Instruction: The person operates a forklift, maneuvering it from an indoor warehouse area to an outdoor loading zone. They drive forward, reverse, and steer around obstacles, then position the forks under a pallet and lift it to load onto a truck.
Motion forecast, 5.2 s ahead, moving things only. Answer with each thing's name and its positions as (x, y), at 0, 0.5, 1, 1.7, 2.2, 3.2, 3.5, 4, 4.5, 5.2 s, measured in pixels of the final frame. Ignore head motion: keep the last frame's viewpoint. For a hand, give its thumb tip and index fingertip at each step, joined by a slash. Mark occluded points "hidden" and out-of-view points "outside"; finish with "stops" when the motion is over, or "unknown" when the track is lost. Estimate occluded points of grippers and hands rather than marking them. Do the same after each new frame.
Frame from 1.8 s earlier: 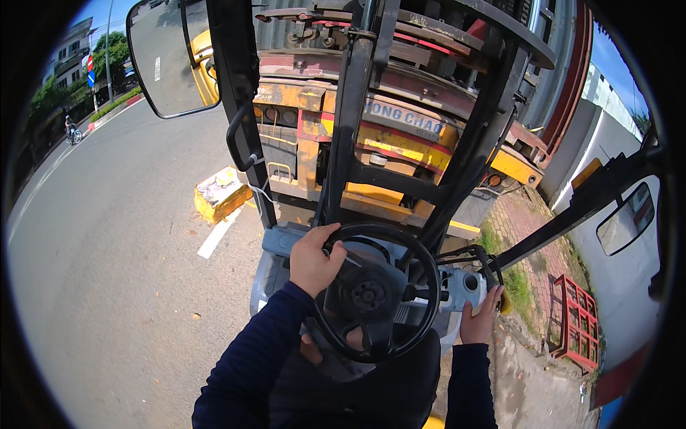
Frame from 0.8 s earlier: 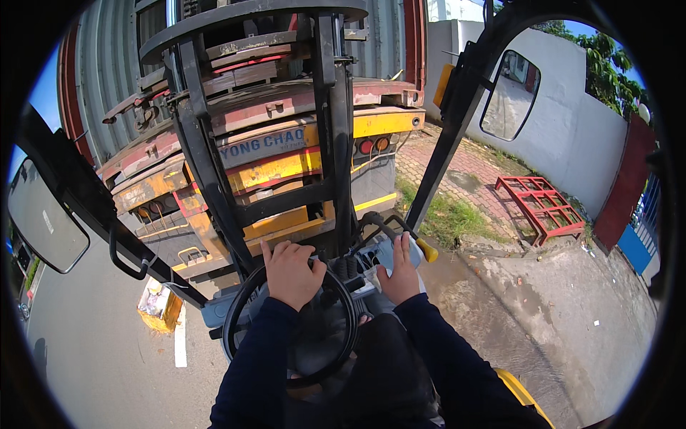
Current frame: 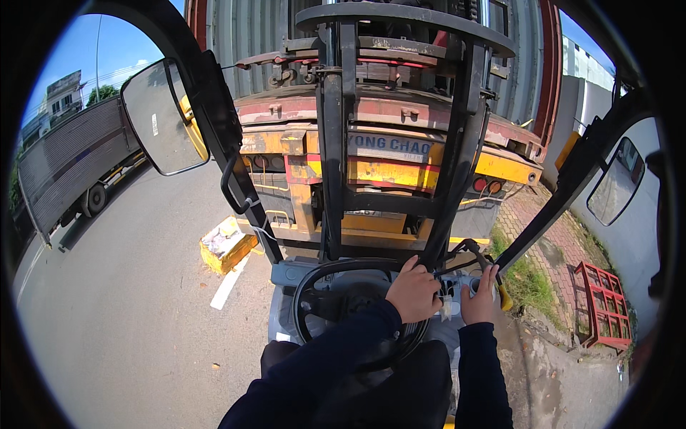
black steering wheel: (359, 311) (363, 298) (361, 298) (362, 300) (364, 299) (360, 298) (362, 300) (364, 301) (362, 297) (359, 309)
yellow-handled control lever: (504, 298) (501, 286) (502, 286) (501, 285) (502, 287) (500, 284) (505, 286) (504, 256) (501, 252) (505, 283)
black-handled control lever: (483, 264) (483, 264) (483, 264) (483, 264) (483, 264) (463, 225) (467, 254) (466, 259) (467, 260) (478, 287)
left hand: (436, 299)/(432, 292) (434, 280)/(430, 276) (435, 286)/(434, 280) (439, 292)/(436, 288) (442, 298)/(438, 294) (446, 305)/(441, 293) (446, 302)/(445, 295) (449, 296)/(447, 296) (453, 316)/(449, 311) (329, 333)/(324, 301)
right hand: (466, 286)/(491, 264) (466, 274)/(489, 253) (466, 267)/(488, 245) (465, 261)/(488, 238) (467, 261)/(490, 240) (463, 261)/(487, 239) (482, 276)/(487, 275) (482, 283)/(488, 286) (481, 280)/(489, 283) (475, 303)/(481, 305)

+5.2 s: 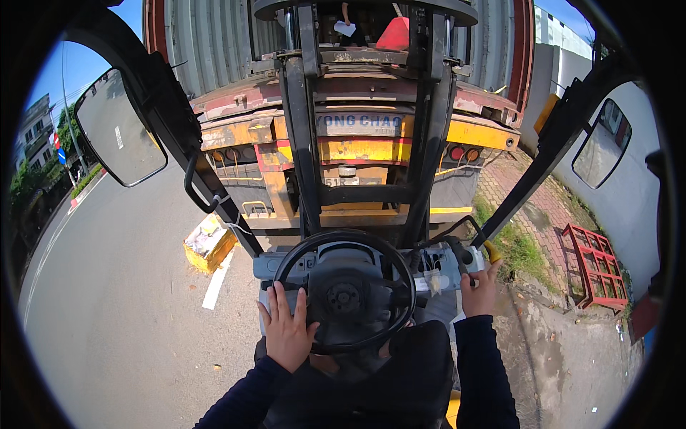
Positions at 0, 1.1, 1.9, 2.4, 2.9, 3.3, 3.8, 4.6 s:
black steering wheel: (343, 294) (336, 374) (390, 425) outside outside outside outside hidden
yellow-handled control lever: (492, 253) (517, 318) (532, 386) (535, 426) outside hidden hidden hidden
black-handled control lever: (463, 263) (480, 337) (493, 401) outside outside outside hidden hidden
yellow forklift: (356, 255) (370, 319) (343, 391) outside outside outside outside hidden
left hand: (316, 322)/(306, 290) (262, 380)/(270, 363) (382, 380)/(377, 365) outside outside unknown
right hand: (463, 276)/(469, 278) (480, 346)/(486, 347) (526, 351)/(540, 339) outside outside outside unknown

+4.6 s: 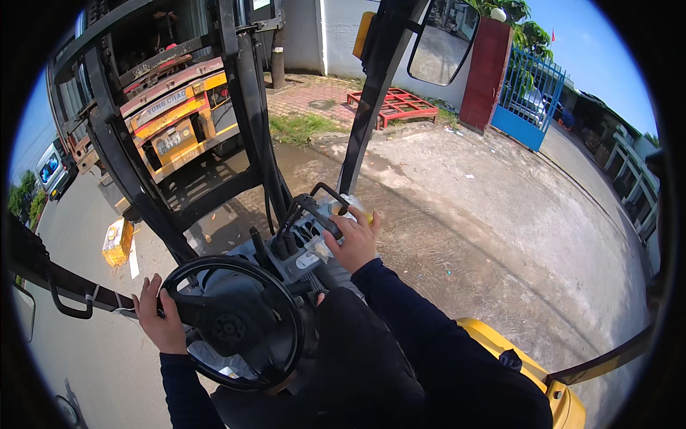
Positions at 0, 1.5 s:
black steering wheel: (228, 324) outside
yellow-handled control lever: (367, 218) (539, 365)
black-handled control lever: (327, 224) (516, 376)
yellow forklift: (247, 263) outside
left hand: (164, 292)/(161, 280) outside
right hand: (328, 234)/(336, 220) (505, 400)/(518, 386)

